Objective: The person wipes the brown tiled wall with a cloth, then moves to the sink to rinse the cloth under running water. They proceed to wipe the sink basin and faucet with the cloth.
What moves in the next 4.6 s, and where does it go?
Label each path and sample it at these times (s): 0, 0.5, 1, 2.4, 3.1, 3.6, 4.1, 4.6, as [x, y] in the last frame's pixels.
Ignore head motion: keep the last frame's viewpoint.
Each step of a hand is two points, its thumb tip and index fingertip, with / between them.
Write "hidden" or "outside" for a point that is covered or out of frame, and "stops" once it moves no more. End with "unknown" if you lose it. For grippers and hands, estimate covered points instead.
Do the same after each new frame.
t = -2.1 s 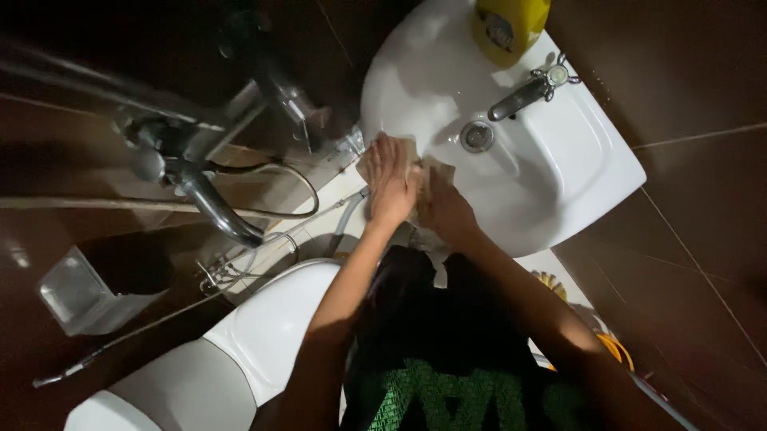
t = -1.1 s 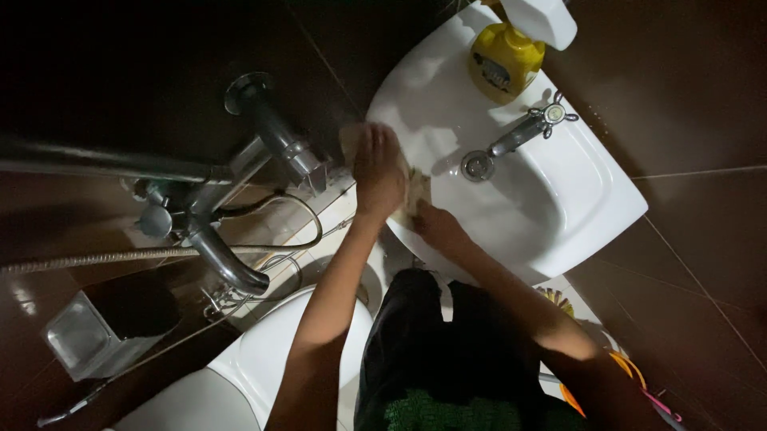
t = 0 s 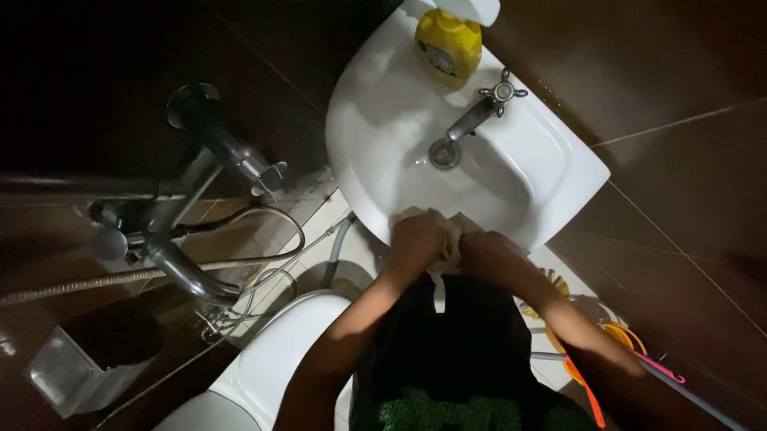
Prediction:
beige cleaning cloth: [446, 238] [403, 225] [566, 213] [526, 137] [563, 170] [552, 137] [558, 172] [554, 140]
left hand: [443, 220]/[432, 226] [400, 213]/[394, 191] [560, 226]/[577, 195] [502, 189]/[488, 153] [548, 194]/[547, 159] [535, 164]/[528, 128] [554, 209]/[554, 172] [548, 172]/[543, 136]
right hand: [458, 266]/[464, 258] [421, 251]/[422, 242] [572, 247]/[573, 219] [514, 156]/[530, 121] [551, 201]/[561, 196] [556, 162]/[571, 138] [552, 210]/[571, 199] [573, 166]/[578, 138]

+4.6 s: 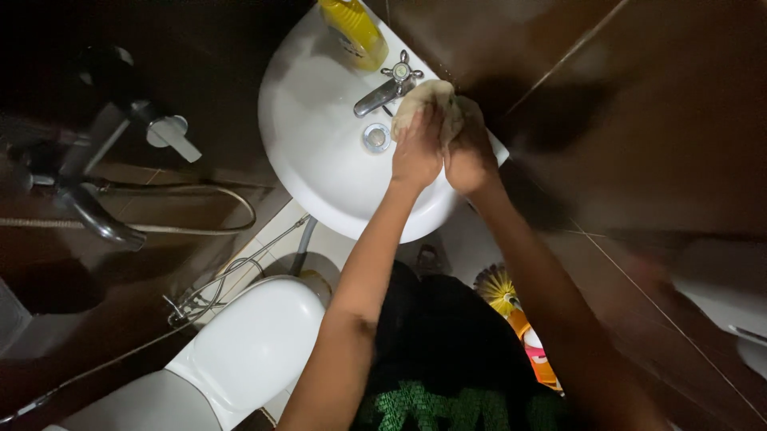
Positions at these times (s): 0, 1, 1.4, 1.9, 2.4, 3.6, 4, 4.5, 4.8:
beige cleaning cloth: [436, 113] [458, 149] [464, 152] [460, 168] [449, 166] [313, 202] [316, 211] [312, 200] [293, 186]
left hand: [439, 145]/[436, 113] [465, 180]/[464, 153] [468, 179]/[467, 151] [460, 194]/[462, 177] [454, 192]/[452, 168] [319, 227]/[309, 206] [335, 246]/[320, 218] [333, 235]/[322, 208] [315, 209]/[304, 184]
right hand: [444, 133]/[449, 108] [455, 183]/[463, 158] [460, 180]/[471, 168] [463, 200]/[469, 184] [459, 197]/[470, 198] [332, 229]/[335, 221] [334, 238]/[330, 229] [338, 232]/[344, 227] [311, 216]/[311, 206]

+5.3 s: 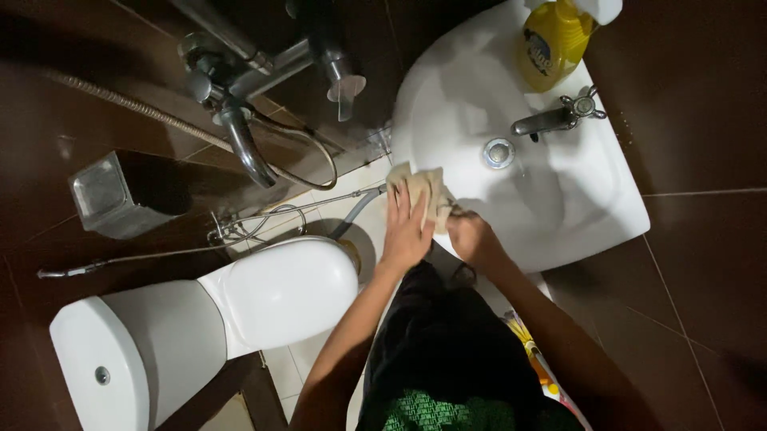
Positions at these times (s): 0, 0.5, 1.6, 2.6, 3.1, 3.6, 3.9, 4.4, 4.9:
beige cleaning cloth: [424, 195] [424, 189] [581, 234] [580, 149] [588, 179] [583, 204] [586, 210] [576, 238] [594, 230]
left hand: [431, 220]/[424, 187] [434, 214]/[426, 180] [568, 258]/[587, 221] [557, 195]/[558, 165] [576, 219]/[574, 194] [564, 240]/[576, 224] [574, 250]/[581, 233] [557, 275]/[571, 260] [577, 266]/[587, 243]
right hand: [437, 224]/[446, 231] [447, 225]/[449, 224] [592, 256]/[598, 257] [582, 162]/[601, 136] [593, 200]/[609, 172] [593, 211]/[603, 192] [602, 216]/[607, 194] [586, 262]/[600, 236] [621, 241]/[621, 220]

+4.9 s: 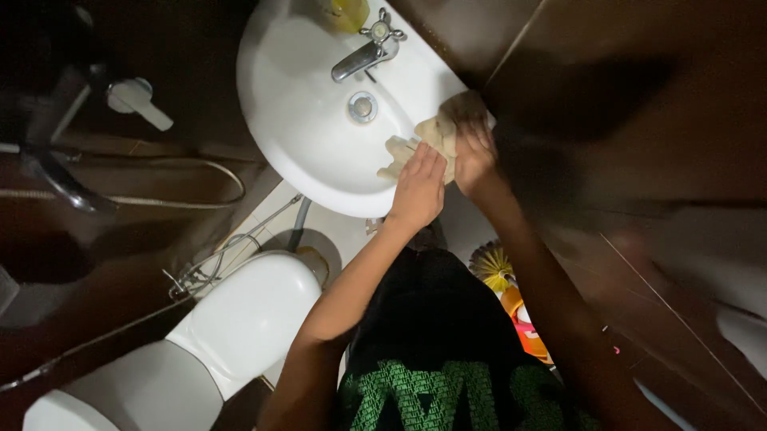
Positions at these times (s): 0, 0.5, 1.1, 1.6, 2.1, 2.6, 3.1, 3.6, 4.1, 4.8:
beige cleaning cloth: [436, 140] [422, 149] [350, 182] [354, 186] [316, 180] [293, 161] [292, 174] [268, 122] [300, 167] [342, 180]
left hand: [440, 179]/[441, 155] [428, 189]/[428, 160] [347, 218]/[345, 198] [360, 221]/[360, 211] [327, 220]/[326, 205] [306, 201]/[293, 180] [310, 207]/[302, 188] [278, 146]/[259, 113] [315, 194]/[303, 164] [349, 187]/[339, 161]
right hand: [456, 140]/[451, 122] [442, 162]/[439, 124] [356, 199]/[354, 177] [372, 198]/[371, 190] [341, 200]/[336, 188] [315, 187]/[314, 171] [320, 198]/[322, 193] [291, 151]/[292, 139] [350, 199]/[348, 187] [372, 202]/[377, 192]

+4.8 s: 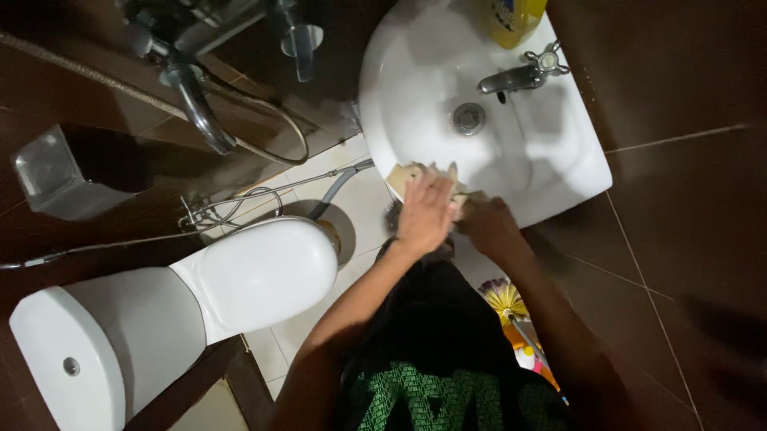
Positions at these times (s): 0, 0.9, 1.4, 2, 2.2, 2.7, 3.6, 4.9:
beige cleaning cloth: [441, 190] [510, 202] [559, 174] [535, 141] [534, 148] [553, 208] [562, 139] [571, 143]
left hand: [453, 202]/[451, 173] [516, 216]/[510, 193] [533, 220]/[541, 185] [521, 150]/[516, 111] [516, 172]/[520, 127] [529, 210]/[528, 195] [558, 148]/[554, 122] [574, 180]/[584, 148]
right hand: [458, 220]/[466, 212] [525, 211]/[524, 206] [548, 204]/[563, 175] [527, 121]/[547, 83] [531, 128]/[551, 96] [555, 205]/[580, 194] [551, 162]/[562, 141] [589, 179]/[582, 176]

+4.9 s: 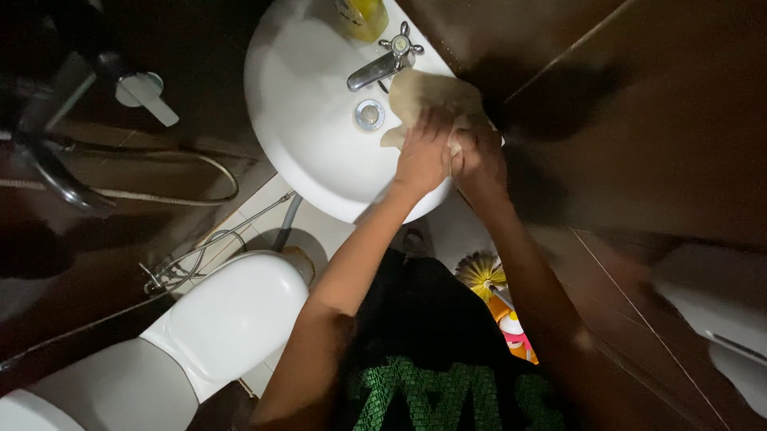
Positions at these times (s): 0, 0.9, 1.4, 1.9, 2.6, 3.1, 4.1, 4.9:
beige cleaning cloth: [439, 113] [403, 198] [407, 191] [343, 195] [300, 168] [290, 145] [341, 186] [344, 180]
left hand: [459, 145]/[460, 113] [390, 208]/[392, 186] [406, 220]/[403, 182] [332, 204]/[331, 179] [303, 193]/[291, 160] [292, 142]/[282, 120] [374, 186]/[369, 183] [358, 178]/[349, 182]
right hand: [456, 142]/[451, 140] [411, 201]/[403, 185] [422, 193]/[419, 184] [360, 219]/[345, 196] [325, 203]/[312, 183] [299, 189]/[291, 159] [381, 209]/[382, 197] [356, 217]/[364, 195]

